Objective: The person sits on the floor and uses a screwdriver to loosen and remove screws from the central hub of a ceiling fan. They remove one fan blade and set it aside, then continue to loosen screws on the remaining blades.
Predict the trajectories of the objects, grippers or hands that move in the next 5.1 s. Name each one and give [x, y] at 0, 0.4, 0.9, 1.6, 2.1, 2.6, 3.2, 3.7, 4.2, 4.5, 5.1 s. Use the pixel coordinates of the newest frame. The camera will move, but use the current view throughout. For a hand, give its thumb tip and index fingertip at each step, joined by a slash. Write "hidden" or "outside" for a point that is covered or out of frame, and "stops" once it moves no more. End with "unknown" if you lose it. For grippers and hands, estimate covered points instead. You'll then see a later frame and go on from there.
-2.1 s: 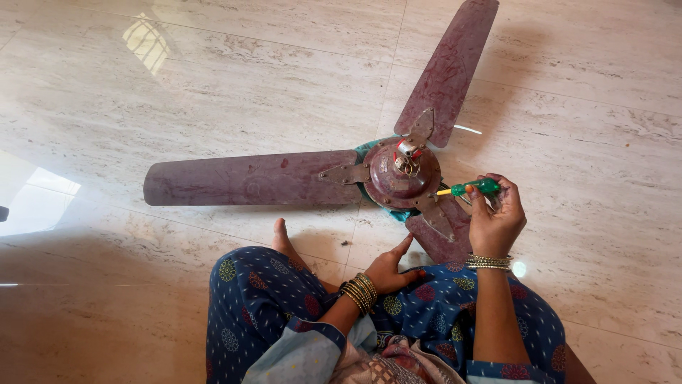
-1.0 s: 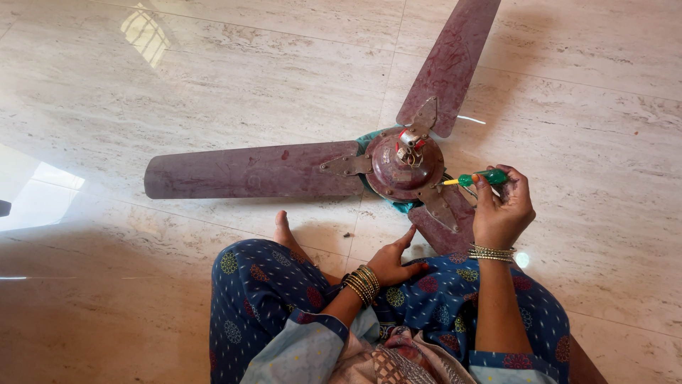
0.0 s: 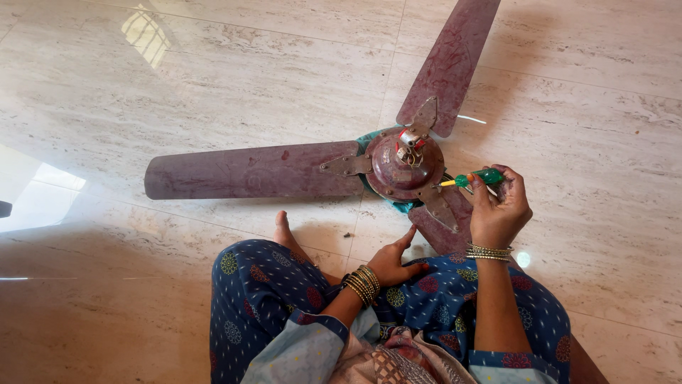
right hand: [475, 175]/[490, 167] [474, 176]/[489, 167] [474, 175]/[490, 166] [468, 172]/[484, 161] [472, 173]/[480, 156] [464, 174]/[473, 155] [466, 170]/[480, 151] [471, 168]/[480, 154] [466, 167]/[475, 150] [476, 165]/[489, 153] [472, 166]/[484, 156]

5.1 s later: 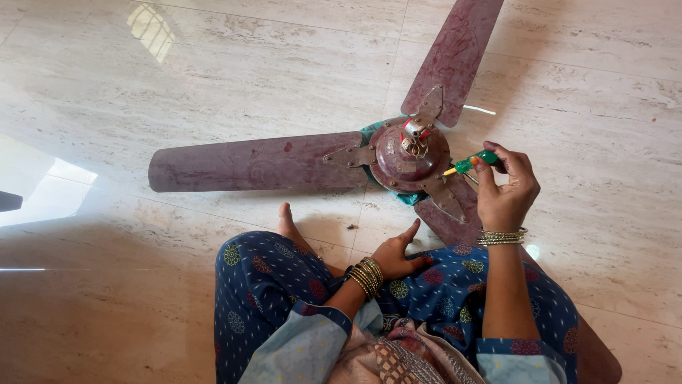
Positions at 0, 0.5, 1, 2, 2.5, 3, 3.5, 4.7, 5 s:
right hand: [475, 157]/[488, 147] [476, 157]/[488, 143] [481, 154]/[492, 140] [486, 156]/[497, 142] [493, 156]/[503, 141] [491, 158]/[501, 144] [498, 162]/[514, 148] [500, 162]/[513, 151] [501, 167]/[511, 152]

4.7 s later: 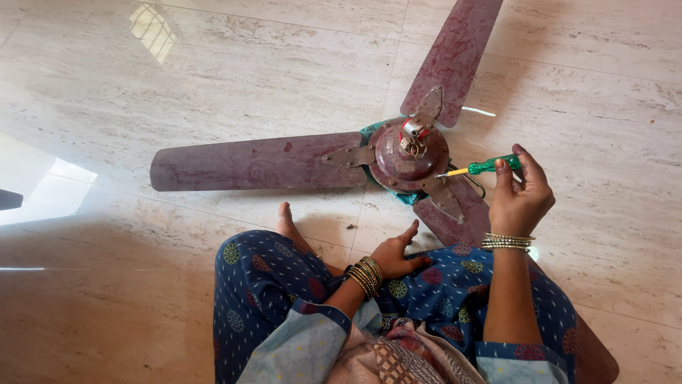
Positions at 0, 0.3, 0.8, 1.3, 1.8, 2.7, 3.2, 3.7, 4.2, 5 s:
green-handled screwdriver: [478, 167] [480, 170] [363, 199] [337, 223] [346, 219] [348, 220] [343, 221] stops
left hand: [428, 263]/[415, 217] [428, 264]/[416, 218] [342, 187]/[358, 183] [327, 205]/[336, 200] [340, 202]/[349, 200] [342, 203]/[351, 202] [337, 205]/[345, 203] unknown
right hand: [502, 162]/[516, 151] [503, 167]/[514, 152] [385, 219]/[389, 211] [435, 187]/[442, 184] [435, 184]/[439, 181] [434, 186]/[437, 180] [433, 185]/[432, 177] stops

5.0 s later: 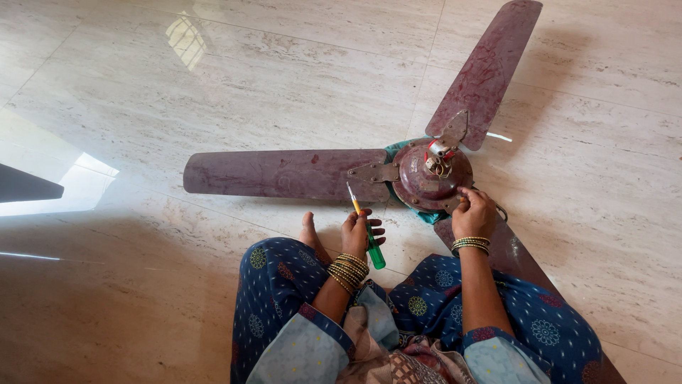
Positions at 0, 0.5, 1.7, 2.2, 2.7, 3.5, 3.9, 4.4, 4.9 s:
green-handled screwdriver: [367, 230] [367, 230] [366, 230] [340, 212] [340, 217] [428, 242] [437, 230] [412, 235] [335, 230]
maroon fan blade with bracket: [511, 254] [511, 254] [511, 254] [511, 254] [511, 254] [508, 246] [597, 297] [592, 307] [598, 288]
small metal screw: hidden hidden hidden [428, 206] [394, 233] stops
left hand: [362, 214]/[370, 213] [362, 214]/[370, 213] [363, 214]/[370, 212] [330, 201]/[339, 194] [331, 203]/[336, 198] [442, 231]/[443, 230] [450, 205]/[450, 211] [419, 210]/[423, 208] [327, 205]/[337, 200]
right hand: [463, 199]/[460, 190] [455, 200]/[462, 201] [465, 202]/[461, 195] [427, 205]/[429, 202] [397, 228]/[401, 217] [543, 268]/[542, 260] [623, 291]/[625, 283] [616, 300]/[618, 294] [626, 301]/[642, 300]

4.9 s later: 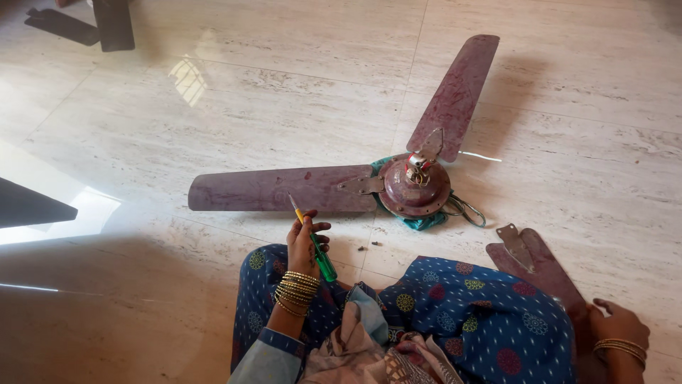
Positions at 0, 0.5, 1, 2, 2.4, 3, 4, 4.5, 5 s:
green-handled screwdriver: [314, 241] [366, 256] [419, 236] [401, 176] [397, 172] [392, 174] [381, 172] [373, 169] [373, 170]
maroon fan blade with bracket: [559, 290] [538, 279] stops
left hand: [307, 218]/[316, 214] [359, 236]/[366, 235] [335, 214]/[336, 220] [321, 209]/[332, 211] [320, 209]/[332, 210] [321, 210]/[332, 211] [381, 183]/[381, 168] stops
right hand: [584, 300]/[598, 299] [371, 264]/[378, 238] [419, 246]/[420, 234] [402, 172]/[407, 163] [397, 169]/[403, 159] [393, 169]/[396, 159] [377, 173]/[367, 149] [370, 170]/[368, 152] [371, 175]/[368, 156]

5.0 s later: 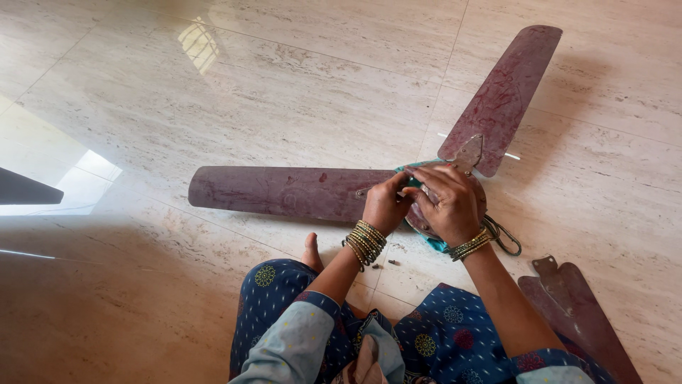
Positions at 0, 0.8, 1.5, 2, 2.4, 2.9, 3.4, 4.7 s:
green-handled screwdriver: [411, 182] [416, 180] [419, 179] [427, 177] [425, 178] [424, 180] [422, 181] [418, 183]
right hand: [410, 191]/[410, 168] [413, 189]/[417, 164] [414, 181]/[422, 162] [437, 177]/[436, 156] [432, 178]/[431, 161] [430, 182]/[430, 164] [430, 182]/[428, 166] [425, 183]/[426, 169]

